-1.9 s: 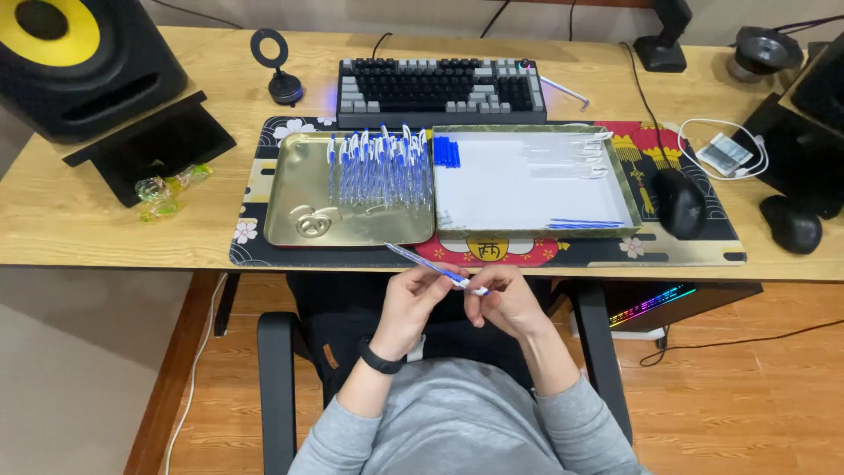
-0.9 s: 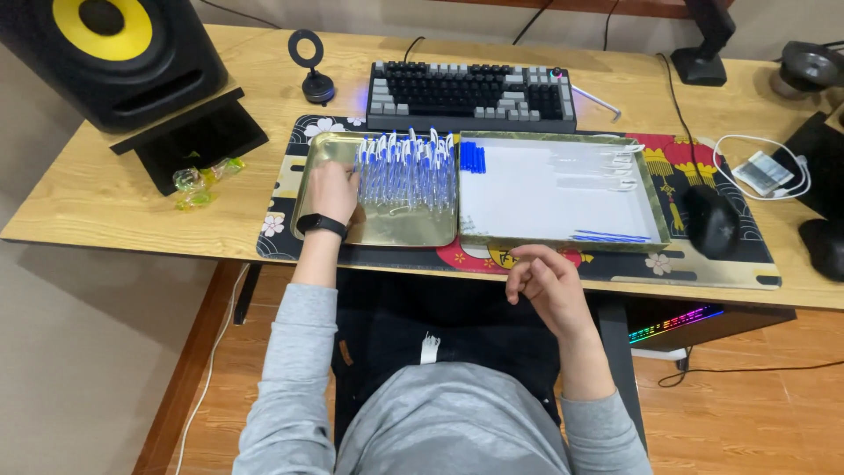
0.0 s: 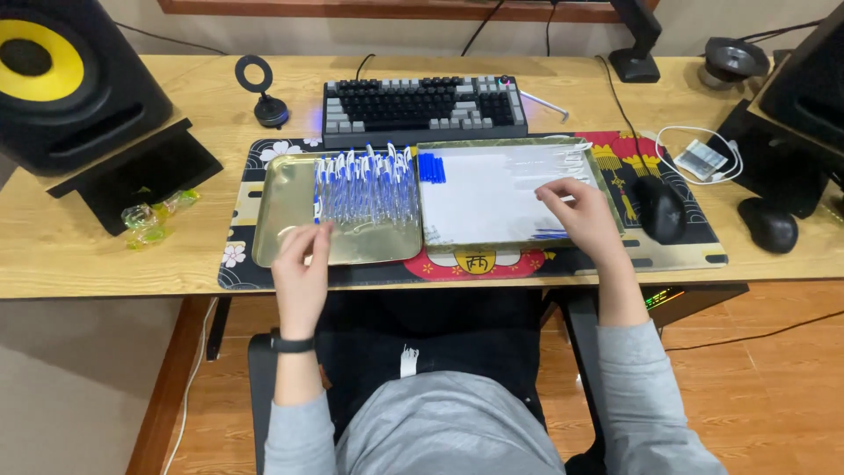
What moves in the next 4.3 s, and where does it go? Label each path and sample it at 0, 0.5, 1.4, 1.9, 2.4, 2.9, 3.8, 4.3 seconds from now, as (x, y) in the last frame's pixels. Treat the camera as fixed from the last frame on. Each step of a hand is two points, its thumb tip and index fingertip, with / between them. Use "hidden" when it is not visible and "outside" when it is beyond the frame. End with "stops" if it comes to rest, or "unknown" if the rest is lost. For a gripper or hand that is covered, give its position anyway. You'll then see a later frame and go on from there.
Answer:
clear pen barrel with white clip: hidden hidden hidden hidden hidden (539, 180) (413, 277) (403, 274)
left hand: (323, 233)/(331, 222) (381, 266)/(409, 297) (399, 264)/(410, 299) (396, 263)/(413, 297) (400, 265)/(414, 297) (400, 265)/(414, 297) (428, 278)/(429, 263) (414, 275)/(416, 268)
right hand: (538, 191)/(537, 189) (588, 206)/(561, 262) (530, 202)/(545, 148) (549, 186)/(548, 177) (554, 185)/(550, 172) (540, 189)/(538, 180) (435, 292)/(434, 297) (414, 331)/(409, 338)

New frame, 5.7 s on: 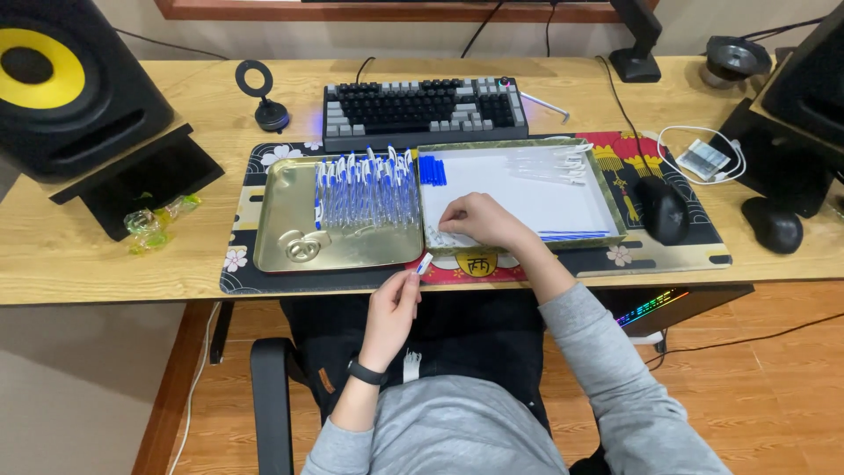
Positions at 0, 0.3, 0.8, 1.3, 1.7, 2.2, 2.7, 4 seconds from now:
clear pen barrel with white clip: (418, 272) (419, 272) (419, 273) (422, 274) (428, 278) (447, 296) (442, 289) (440, 286)
left hand: (413, 275)/(427, 276) (413, 276)/(427, 275) (413, 277)/(426, 275) (419, 280)/(425, 270) (422, 285)/(434, 276) (448, 307)/(443, 294) (441, 299)/(440, 289) (439, 294)/(442, 283)
right hand: (440, 228)/(439, 225) (444, 230)/(443, 224) (460, 221)/(462, 217) (526, 202)/(527, 192) (523, 248)/(521, 237) (479, 278)/(469, 273) (474, 277)/(467, 269) (465, 280)/(467, 268)

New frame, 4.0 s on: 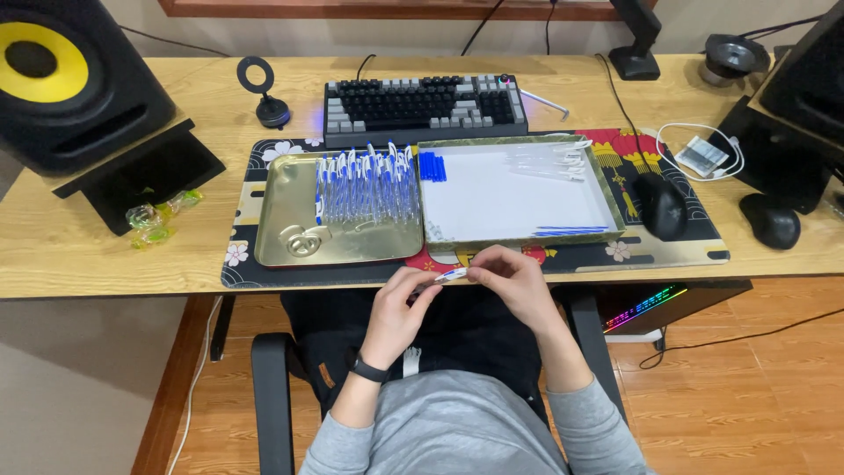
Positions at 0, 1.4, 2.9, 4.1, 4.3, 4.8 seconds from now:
thin blue ink refill: hidden hidden (566, 249) (517, 241) (497, 249) (497, 249)
right hand: (464, 273)/(466, 262) (564, 227)/(566, 218) (560, 235)/(546, 232) (503, 249)/(499, 238) (482, 258)/(478, 247) (478, 258)/(474, 247)

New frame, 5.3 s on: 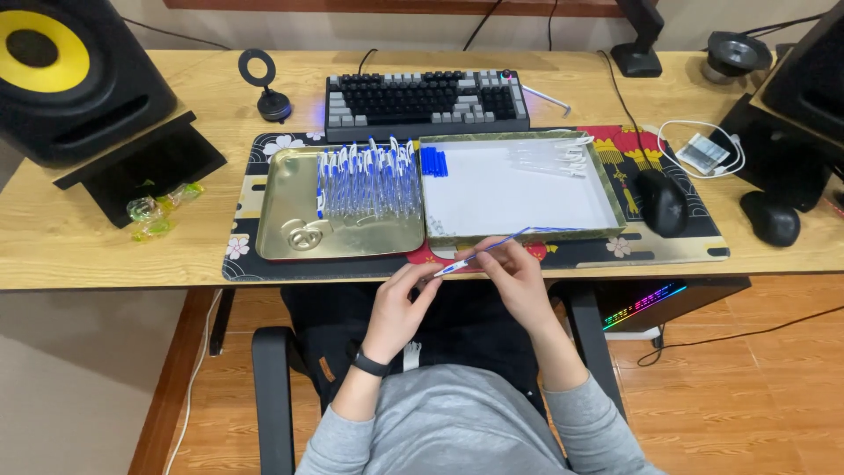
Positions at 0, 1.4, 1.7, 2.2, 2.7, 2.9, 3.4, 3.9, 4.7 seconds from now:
thin blue ink refill: (492, 247) (472, 256) (445, 267) (432, 273) stops
right hand: (475, 255)/(469, 247) (496, 249)/(511, 237) (485, 252)/(490, 248) (495, 226)/(489, 222) (462, 193)/(451, 178) (456, 189)/(448, 174) (465, 179)/(453, 169) (476, 177)/(469, 173) (517, 213)/(512, 203)

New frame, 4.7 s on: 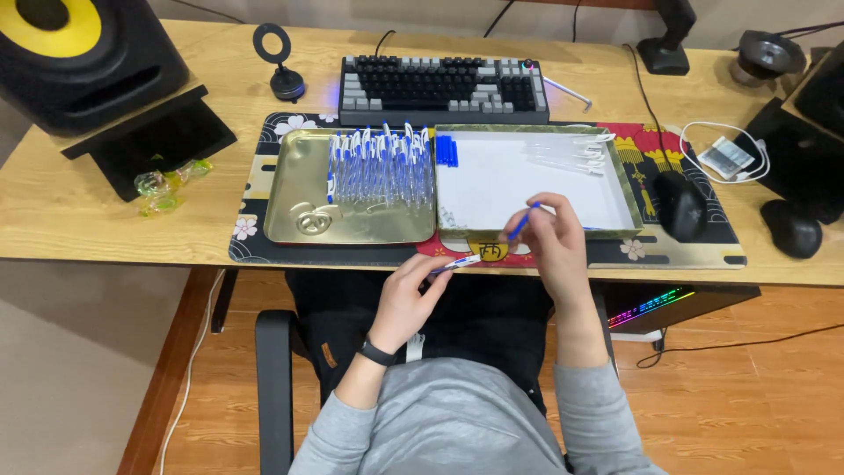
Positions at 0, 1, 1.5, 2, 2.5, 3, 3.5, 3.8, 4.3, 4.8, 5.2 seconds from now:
blue pen plunger: (521, 223) (516, 236) (509, 244) (501, 247) (494, 252) (489, 256) (479, 260) (479, 260) (478, 266) (484, 266) (481, 277)
right hand: (534, 211)/(530, 201) (506, 243)/(517, 222) (505, 242)/(507, 233) (495, 245)/(498, 235) (479, 255)/(484, 246) (502, 245)/(502, 239) (484, 257)/(483, 253) (489, 251)/(473, 246) (486, 257)/(468, 259) (497, 246)/(468, 252) (488, 260)/(467, 271)

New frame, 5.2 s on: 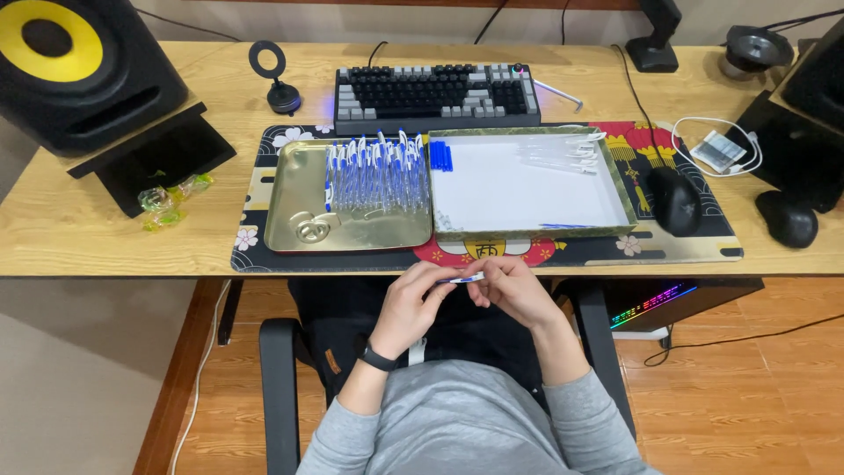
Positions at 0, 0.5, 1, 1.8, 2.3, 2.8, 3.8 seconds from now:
right hand: (484, 261)/(464, 272) (496, 249)/(459, 262) (492, 253)/(459, 270) stops

